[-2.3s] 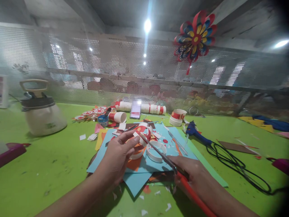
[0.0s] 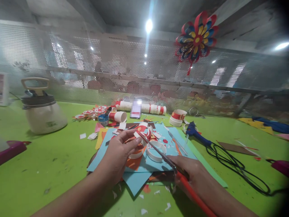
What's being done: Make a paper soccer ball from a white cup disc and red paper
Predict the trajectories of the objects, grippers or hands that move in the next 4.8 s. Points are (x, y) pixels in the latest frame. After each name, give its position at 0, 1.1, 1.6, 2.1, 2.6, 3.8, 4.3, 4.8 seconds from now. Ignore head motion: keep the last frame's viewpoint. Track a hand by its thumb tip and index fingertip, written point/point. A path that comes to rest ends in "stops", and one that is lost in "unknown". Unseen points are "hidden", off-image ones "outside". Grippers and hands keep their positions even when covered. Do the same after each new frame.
left hand: (145, 137)/(140, 133) (141, 134)/(143, 134) (141, 134)/(143, 135) (143, 135)/(144, 135) (142, 135)/(145, 136) (144, 136)/(141, 133) (140, 133)/(138, 132) (143, 135)/(138, 132)

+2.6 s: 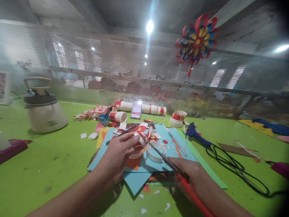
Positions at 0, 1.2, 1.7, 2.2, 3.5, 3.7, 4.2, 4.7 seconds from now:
left hand: (143, 135)/(145, 136) (145, 136)/(141, 133) (141, 133)/(139, 132) (144, 135)/(139, 132) (145, 136)/(141, 132) stops
right hand: (170, 173)/(163, 171) (170, 172)/(162, 169) (169, 173)/(162, 171) (170, 173)/(161, 167) (171, 171)/(161, 162) (171, 172)/(160, 161) unknown

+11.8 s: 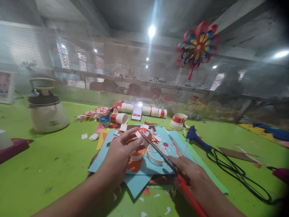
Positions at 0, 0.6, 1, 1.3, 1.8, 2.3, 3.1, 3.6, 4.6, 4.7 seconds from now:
red and yellow handled scissors: (176, 170) (176, 170) (176, 171) (176, 171) (177, 171) (180, 166) (178, 158) (177, 154) (179, 147) (179, 147)
red and white paper cup bottom: (144, 134) (144, 134) (144, 134) (144, 135) (145, 135) (145, 135) (146, 139) (148, 141) (125, 129) (125, 128)
left hand: (146, 137)/(141, 128) (146, 137)/(144, 129) (145, 135)/(144, 128) (146, 137)/(144, 129) (146, 138)/(144, 131) (146, 137)/(142, 129) (145, 139)/(146, 132) (151, 143)/(151, 134) (126, 123)/(130, 119) (126, 122)/(130, 118)
right hand: (172, 173)/(164, 162) (171, 174)/(163, 162) (172, 174)/(163, 161) (171, 175)/(164, 162) (173, 176)/(165, 162) (178, 169)/(168, 160) (178, 162)/(168, 155) (178, 158)/(170, 150) (176, 149)/(178, 144) (176, 149)/(178, 144)

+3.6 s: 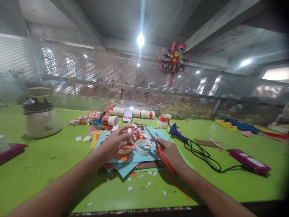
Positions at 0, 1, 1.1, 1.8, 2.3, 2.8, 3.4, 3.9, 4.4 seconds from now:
red and yellow handled scissors: (158, 145) (163, 142) (163, 142) (163, 143) (159, 145) (160, 146) (161, 148) (160, 150) (158, 159)
red and white paper cup bottom: (133, 134) (116, 127) (116, 127) (118, 128) (118, 134) (119, 132) (124, 131) stops
left hand: (135, 135)/(136, 129) (116, 122)/(120, 119) (116, 122)/(120, 119) (121, 123)/(124, 123) (121, 120)/(125, 127) (121, 123)/(124, 124) (122, 122)/(129, 128) (122, 120)/(130, 122) (123, 124)/(126, 123)
right hand: (159, 148)/(154, 143) (159, 142)/(161, 138) (159, 142)/(161, 138) (159, 142)/(160, 138) (157, 144)/(159, 140) (160, 145)/(161, 141) (162, 149)/(163, 145) (161, 147)/(162, 142) (144, 147)/(145, 145)

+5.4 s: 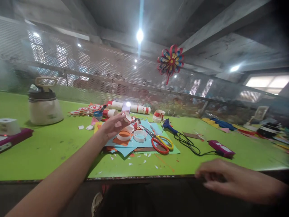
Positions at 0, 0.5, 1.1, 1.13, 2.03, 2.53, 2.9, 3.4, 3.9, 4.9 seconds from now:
red and yellow handled scissors: (154, 137) (153, 135) (156, 134) (156, 133) (157, 130) (156, 135) (156, 136) (155, 137) (155, 136) (152, 134)
red and white paper cup bottom: (127, 119) (124, 119) (126, 116) (126, 116) (131, 123) (130, 127) stops
left hand: (126, 116)/(127, 113) (128, 117)/(127, 115) (133, 121)/(130, 111) (133, 121)/(131, 111) (136, 127)/(133, 120) (126, 116)/(120, 117) (114, 126)/(109, 127) (95, 136)/(89, 134) unknown

